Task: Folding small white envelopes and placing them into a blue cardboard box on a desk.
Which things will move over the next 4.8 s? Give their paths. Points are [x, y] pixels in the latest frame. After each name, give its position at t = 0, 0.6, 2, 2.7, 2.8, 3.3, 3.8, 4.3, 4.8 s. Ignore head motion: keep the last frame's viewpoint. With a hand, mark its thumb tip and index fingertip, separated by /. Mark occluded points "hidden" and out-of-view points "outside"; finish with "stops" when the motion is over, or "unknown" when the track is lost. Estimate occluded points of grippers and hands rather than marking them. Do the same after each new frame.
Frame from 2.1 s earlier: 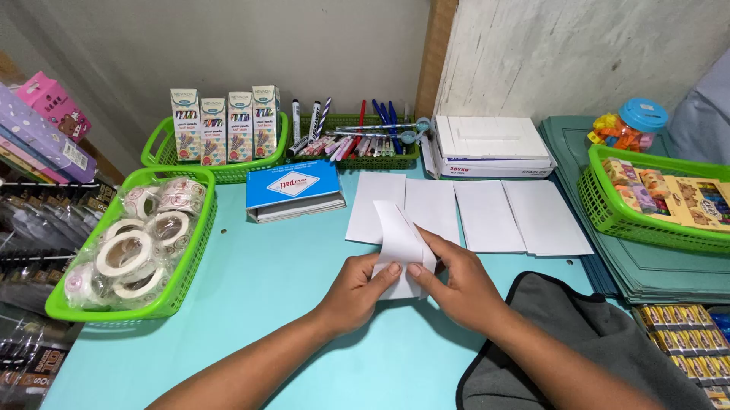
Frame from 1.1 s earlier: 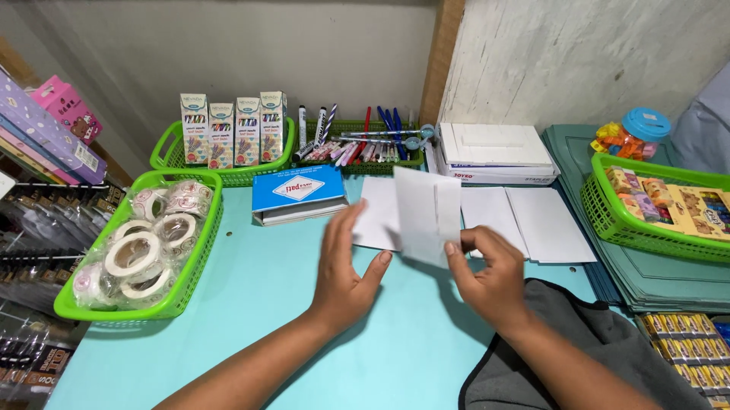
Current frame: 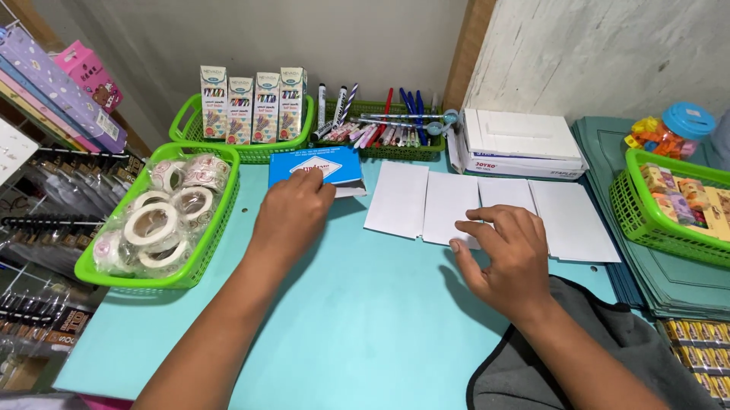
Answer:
small white envelope: [506, 198] [506, 198] [506, 198] [514, 213] [498, 216] [411, 209] [423, 224] [433, 219] [436, 216]
left hand: [316, 200]/[318, 199] [316, 202]/[315, 201] [384, 247]/[386, 217] [421, 256]/[425, 211] [433, 248]/[423, 196] [397, 220]/[393, 196] [437, 234]/[416, 200] [427, 228]/[425, 219] [428, 229]/[424, 221]
right hand: [457, 242]/[460, 230] [458, 242]/[462, 232] [497, 258]/[499, 222] [567, 199]/[539, 201] [551, 207]/[524, 205] [450, 241]/[448, 230] [442, 250]/[438, 253] [458, 242]/[451, 247] [450, 241]/[445, 249]

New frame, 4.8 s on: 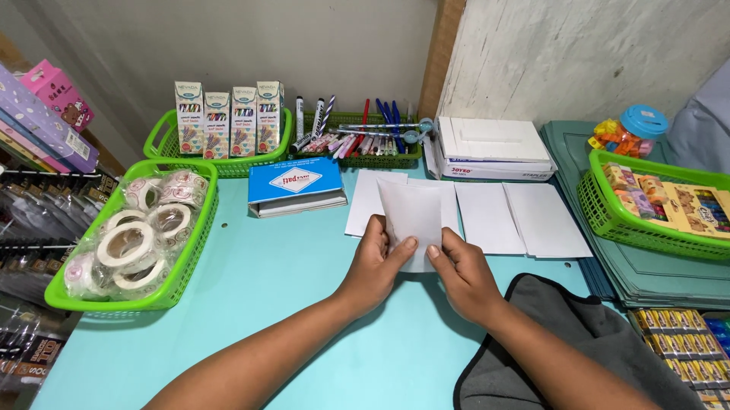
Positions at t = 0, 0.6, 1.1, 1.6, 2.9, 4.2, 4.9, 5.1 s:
small white envelope: [412, 224] [419, 219] [388, 215] [308, 214] [311, 208] hidden hidden hidden
small white envelope: [438, 244] [438, 244] [438, 244] [438, 244] [438, 244] [429, 215] [409, 236] [424, 234]
left hand: [408, 237]/[404, 229] [384, 229]/[406, 219] [348, 229]/[358, 212] [301, 234]/[298, 229] [296, 223]/[297, 225] [407, 249]/[400, 206] [410, 238]/[411, 227] [426, 249]/[422, 236]
right hand: [430, 248]/[426, 256] [448, 234]/[430, 237] [447, 231]/[441, 222] [440, 233]/[440, 220] [433, 240]/[435, 224] [491, 212]/[478, 211] [438, 235]/[434, 226] [441, 235]/[437, 238]

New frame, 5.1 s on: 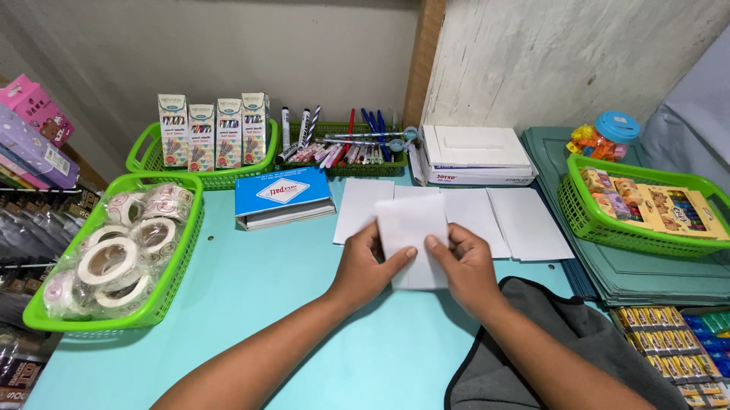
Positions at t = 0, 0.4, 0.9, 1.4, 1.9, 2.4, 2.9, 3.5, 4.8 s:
small white envelope: [413, 241] [424, 237] [422, 233] [410, 228] [298, 225] [298, 219] [301, 215] hidden hidden
small white envelope: hidden hidden hidden hidden [411, 221] [411, 221] [411, 221] [411, 221] [403, 240]
left hand: [415, 256]/[411, 244] [410, 247]/[399, 228] [384, 227]/[398, 231] [385, 237]/[379, 232] [291, 240]/[289, 239] [284, 231]/[283, 234] [285, 228]/[285, 226] [322, 247]/[307, 244] [378, 242]/[374, 242]
right hand: [429, 242]/[426, 245] [431, 240]/[425, 235] [445, 229]/[433, 224] [443, 233]/[435, 228] [442, 227]/[439, 218] [440, 229]/[436, 220] [437, 232]/[435, 221] [416, 267]/[413, 232] [438, 234]/[444, 206]

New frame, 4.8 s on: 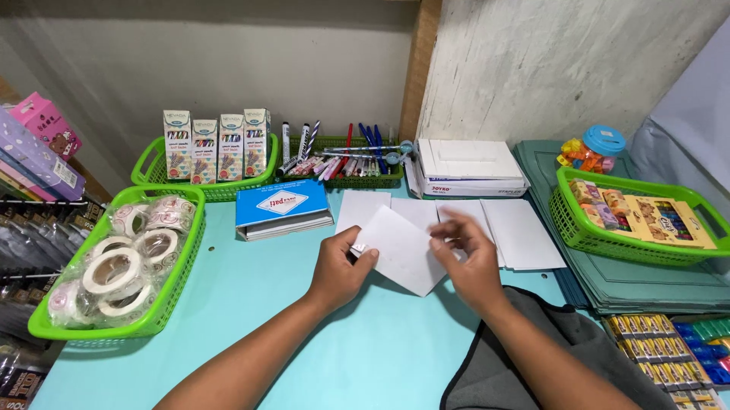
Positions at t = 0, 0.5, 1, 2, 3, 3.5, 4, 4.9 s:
small white envelope: [400, 248] [402, 249] [409, 284] [402, 272] [398, 281] stops
left hand: [376, 250]/[372, 250] [366, 231]/[365, 224] [375, 238]/[380, 242] [373, 236]/[376, 229] [363, 232]/[368, 239] [365, 230]/[364, 235] [369, 235]/[366, 238] [346, 220]/[374, 225]
right hand: [434, 242]/[439, 214] [423, 248]/[419, 253] [411, 265]/[404, 267] [423, 256]/[408, 264] [417, 266]/[405, 275] [416, 268]/[405, 280] [415, 265]/[405, 276] [419, 262]/[406, 271]

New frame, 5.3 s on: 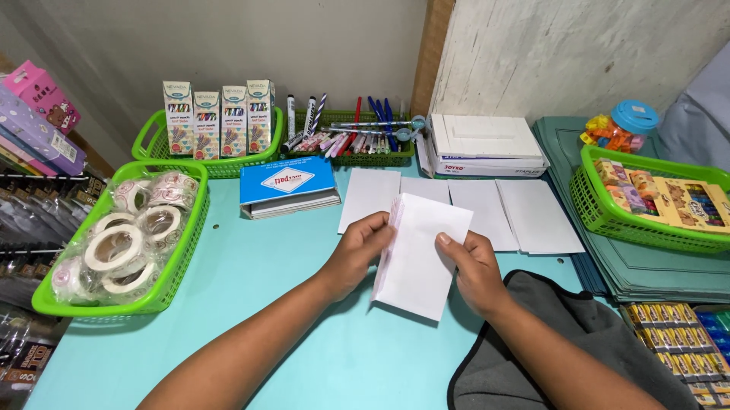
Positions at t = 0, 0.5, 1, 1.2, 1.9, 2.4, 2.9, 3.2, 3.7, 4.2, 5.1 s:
small white envelope: [421, 256] [370, 198] [304, 214] [304, 210] [309, 202] [310, 200] hidden hidden hidden hidden hidden
small white envelope: hidden [423, 213] [423, 213] [423, 213] [423, 213] [423, 213] [423, 213] [423, 213] [437, 219] [430, 243] [421, 222]
left hand: [393, 228]/[407, 234] [345, 195]/[337, 193] [295, 230]/[295, 230] [300, 223]/[299, 223] [295, 217]/[301, 201] [288, 213]/[288, 215] [307, 220]/[302, 211] [333, 251]/[328, 232] [388, 243]/[382, 213] [399, 234]/[394, 208] [410, 245]/[418, 217]
right hand: [444, 238]/[427, 246] [459, 220]/[435, 216] [456, 219]/[437, 217] [452, 221]/[434, 219] [445, 225]/[432, 221] [444, 226]/[431, 222] [441, 230]/[429, 227] [422, 257]/[419, 225] [457, 224]/[453, 217] [479, 211]/[465, 208] [427, 238]/[434, 202]

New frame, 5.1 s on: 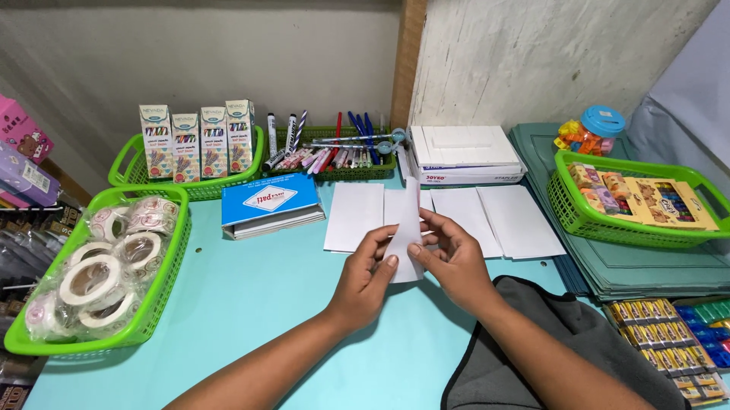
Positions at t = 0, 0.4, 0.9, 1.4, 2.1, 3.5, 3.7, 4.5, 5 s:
small white envelope: [405, 233] [403, 224] [394, 220] [398, 224] [394, 232] [402, 239] [399, 240] stops
left hand: [395, 258]/[401, 230] [378, 245]/[380, 220] [373, 241]/[374, 215] [384, 246]/[383, 230] [400, 256]/[401, 256] [409, 270]/[408, 267] stops
right hand: [412, 249]/[418, 213] [431, 239]/[428, 216] [443, 226]/[423, 212] [422, 240]/[421, 223] [425, 248]/[417, 231] [428, 255]/[420, 233] stops

